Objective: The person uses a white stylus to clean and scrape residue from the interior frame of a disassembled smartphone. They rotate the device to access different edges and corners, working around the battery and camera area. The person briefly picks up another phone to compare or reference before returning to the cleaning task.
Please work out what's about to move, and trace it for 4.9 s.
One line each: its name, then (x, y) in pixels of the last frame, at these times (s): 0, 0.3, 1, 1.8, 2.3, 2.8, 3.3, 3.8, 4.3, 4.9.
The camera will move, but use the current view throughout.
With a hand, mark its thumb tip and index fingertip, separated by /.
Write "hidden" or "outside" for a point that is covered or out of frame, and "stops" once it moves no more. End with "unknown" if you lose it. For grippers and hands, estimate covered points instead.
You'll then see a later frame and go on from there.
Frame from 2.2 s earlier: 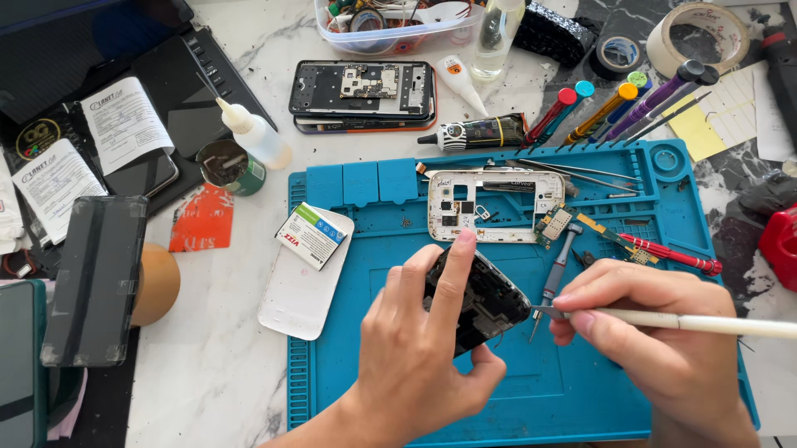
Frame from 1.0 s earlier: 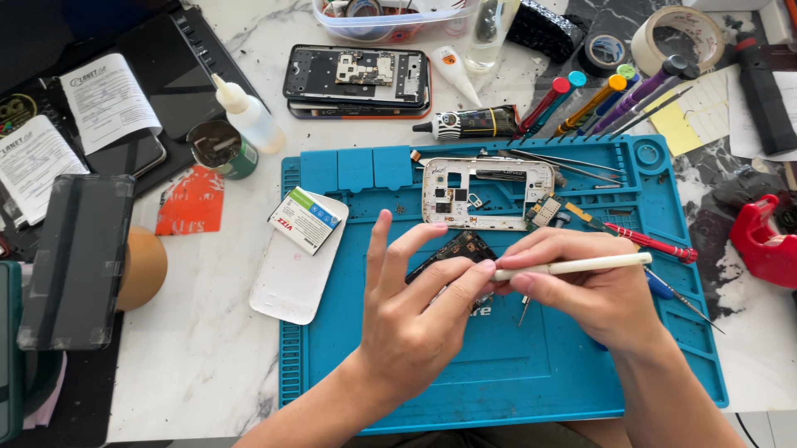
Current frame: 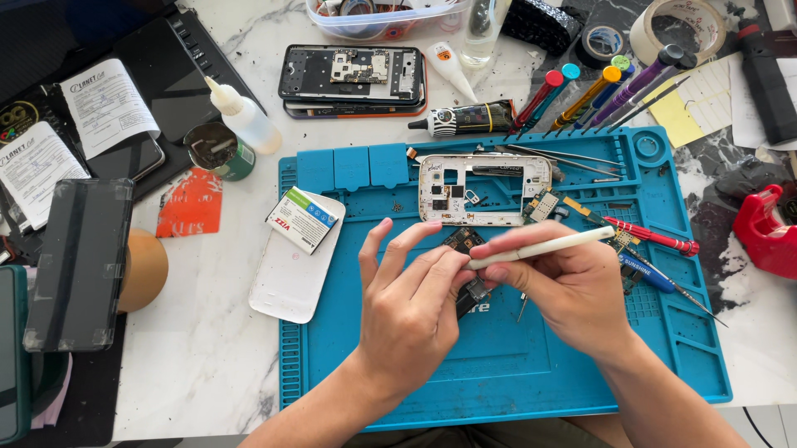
black disassembled smartphone chassis: (458, 274) (454, 274) (453, 269) (468, 281) (458, 291) (443, 297) (446, 303) (455, 296) (439, 309) (450, 304)
white stylus scraper with metal tip: (538, 249) (530, 247) (538, 257) (601, 214) (614, 254) (614, 258) (622, 252) (633, 291) (633, 293) (572, 342)
left hand: (462, 262)/(466, 261) (456, 261)/(457, 261) (465, 268)/(464, 271) (479, 314)/(444, 225) (501, 302)/(455, 239) (456, 284)/(449, 233) (454, 284)/(453, 235) (457, 292)/(447, 249) (464, 295)/(442, 274) (464, 301)/(463, 229)
right hand: (490, 274)/(489, 247) (508, 259)/(507, 247) (489, 270)/(512, 266) (545, 208)/(533, 205) (543, 267)/(562, 240) (544, 272)/(561, 251) (553, 265)/(563, 249) (539, 283)/(570, 279) (520, 293)/(536, 287) (489, 297)/(492, 289)

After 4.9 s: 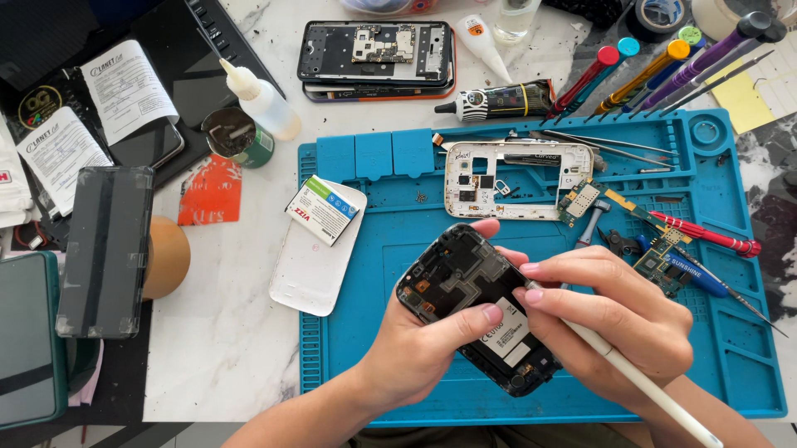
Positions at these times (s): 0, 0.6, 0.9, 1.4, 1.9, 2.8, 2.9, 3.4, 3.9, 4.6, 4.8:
white stylus scraper with metal tip: (620, 362) (597, 371) (594, 373) (611, 366) (612, 354) (609, 352) (604, 352) (600, 365) (595, 379) (602, 375) (609, 370)
left hand: (497, 309)/(496, 227) (501, 303)/(494, 248) (502, 312)/(496, 255) (498, 305)/(492, 250) (494, 304)/(492, 247) (493, 307)/(495, 247) (501, 308)/(496, 250) (497, 315)/(502, 253) (498, 316)/(501, 257) (497, 308)/(497, 247) (494, 305)/(492, 247)
right hand: (524, 305)/(529, 297) (527, 306)/(529, 296) (516, 308)/(521, 296) (520, 296)/(522, 290) (525, 291)/(523, 290) (524, 289)/(521, 287) (516, 291)/(521, 281) (514, 300)/(518, 290) (518, 296)/(522, 299) (525, 290)/(526, 300) (523, 298)/(527, 300)

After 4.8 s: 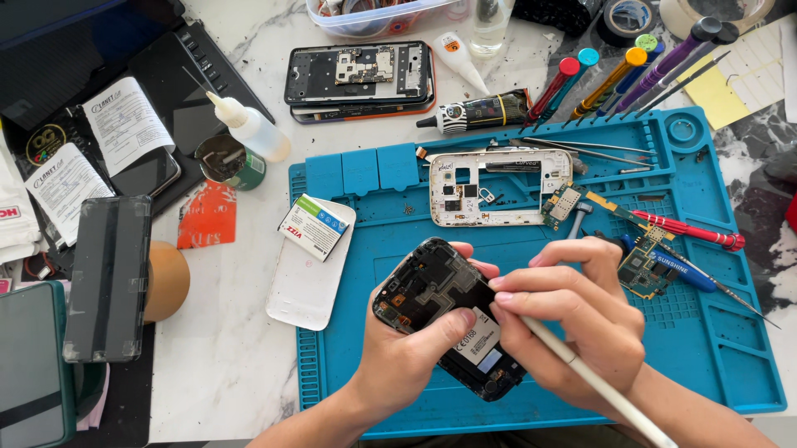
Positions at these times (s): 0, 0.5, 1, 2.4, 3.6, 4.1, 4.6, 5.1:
black disassembled smartphone chassis: (448, 319) (470, 360) (456, 310) (465, 289) (466, 292) (470, 295) (472, 299) (467, 289)
white stylus scraper with metal tip: (583, 368) (670, 349) (698, 303) (637, 333) (631, 326) (632, 329) (634, 327) (628, 317)
left hand: (473, 311)/(470, 254) (489, 371)/(515, 301) (458, 273)/(476, 269) (487, 286)/(482, 267) (487, 282)/(476, 260) (492, 285)/(482, 267) (496, 288)/(483, 269) (486, 281)/(478, 258)
right hand: (500, 302)/(504, 304) (603, 278)/(631, 270) (621, 289)/(637, 261) (538, 314)/(559, 312) (539, 312)/(557, 308) (542, 317)/(558, 314) (545, 319)/(562, 318) (538, 305)/(554, 300)

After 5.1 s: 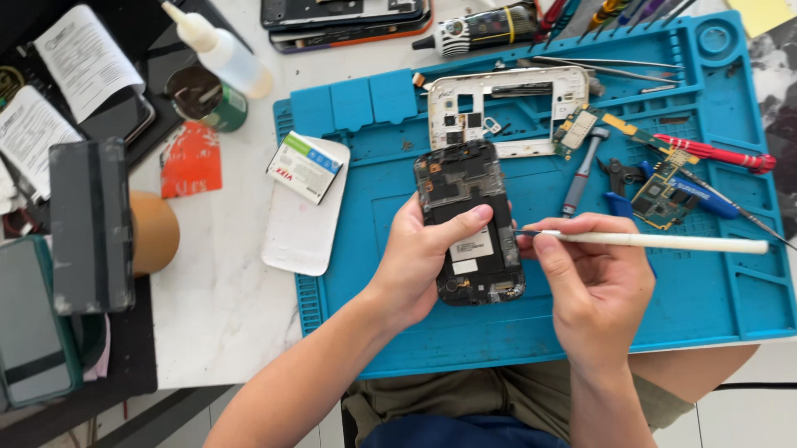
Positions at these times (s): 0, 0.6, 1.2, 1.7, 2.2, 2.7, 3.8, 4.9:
black disassembled smartphone chassis: (468, 223) (478, 222) (471, 223) (453, 206) (456, 177) (453, 179) (486, 189) (484, 175)
white stylus scraper with metal tip: (644, 240) (653, 240) (659, 72) (678, 221) (660, 197) (651, 214) (672, 205) (666, 216)
left hand: (489, 211)/(480, 189) (494, 223)/(486, 190) (479, 246)/(481, 195) (465, 217)/(496, 185) (473, 203)/(500, 177) (449, 224)/(494, 173) (484, 222)/(500, 160) (488, 210)/(510, 160)
right hand: (546, 234)/(563, 228) (551, 232)/(574, 229) (589, 86)/(604, 91) (554, 221)/(575, 211) (536, 204)/(542, 199) (547, 210)/(551, 209) (564, 206)/(573, 197) (570, 210)/(574, 200)

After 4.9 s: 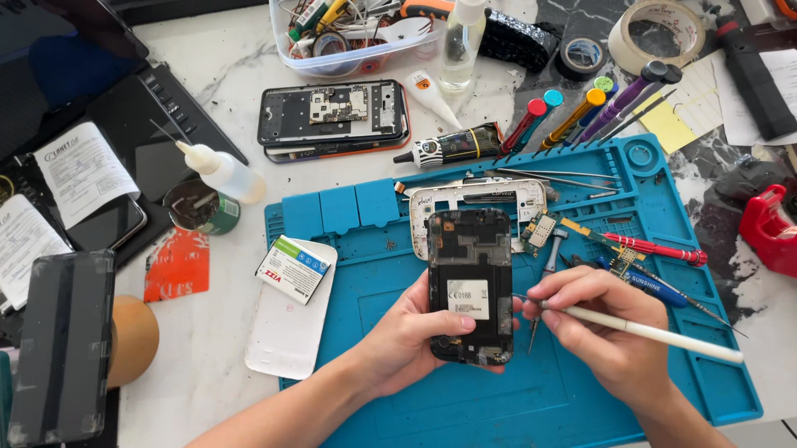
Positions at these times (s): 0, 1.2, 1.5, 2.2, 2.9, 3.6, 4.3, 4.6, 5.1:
black disassembled smartphone chassis: (470, 286) (462, 280) (456, 274) (452, 272) (454, 275) (454, 274) (465, 285) stops
white stylus scraper with metal tip: (633, 327) outside (544, 447) (594, 434) (589, 428) (588, 427) (597, 412) stops
left hand: (476, 322)/(491, 270) (466, 344)/(501, 283) (460, 330)/(491, 270) (458, 331)/(490, 273) (457, 333)/(492, 278) (457, 334)/(492, 282) (479, 331)/(480, 285) stops
right hand: (549, 317)/(551, 309) (515, 395)/(520, 395) (502, 392)/(507, 394) (536, 377)/(546, 384) (526, 379)/(533, 382) (526, 377)/(530, 380) (506, 384)/(516, 379) (508, 380)/(513, 381) (506, 377)/(511, 379)

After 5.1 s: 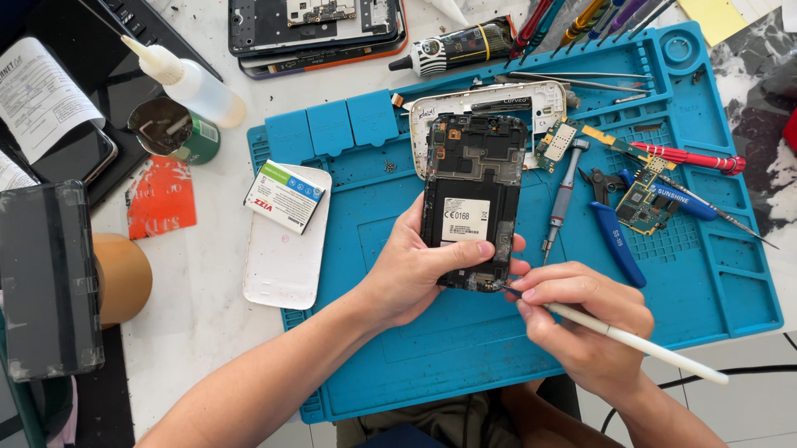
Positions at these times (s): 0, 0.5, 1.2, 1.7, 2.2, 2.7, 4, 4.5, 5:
black disassembled smartphone chassis: (473, 203) (476, 206) (481, 210) (479, 209) (476, 208) (470, 206) (481, 216) (485, 219) (488, 220)
white stylus scraper with metal tip: (615, 333) (615, 333) (615, 330) (613, 328) (612, 321) (613, 325) (631, 322) (636, 329) (637, 333)
left hand: (491, 249)/(489, 204) (492, 253)/(490, 207) (493, 257)/(490, 207) (492, 256)/(488, 205) (492, 255)/(484, 206) (489, 250)/(480, 205) (499, 262)/(494, 212) stops
right hand: (518, 299)/(524, 300) (520, 304)/(524, 304) (522, 306)/(523, 308) (522, 304)/(523, 306) (523, 301)/(524, 302) (523, 301)/(523, 302) (537, 288)/(546, 284) (533, 299)/(544, 297) (534, 302)/(542, 302)

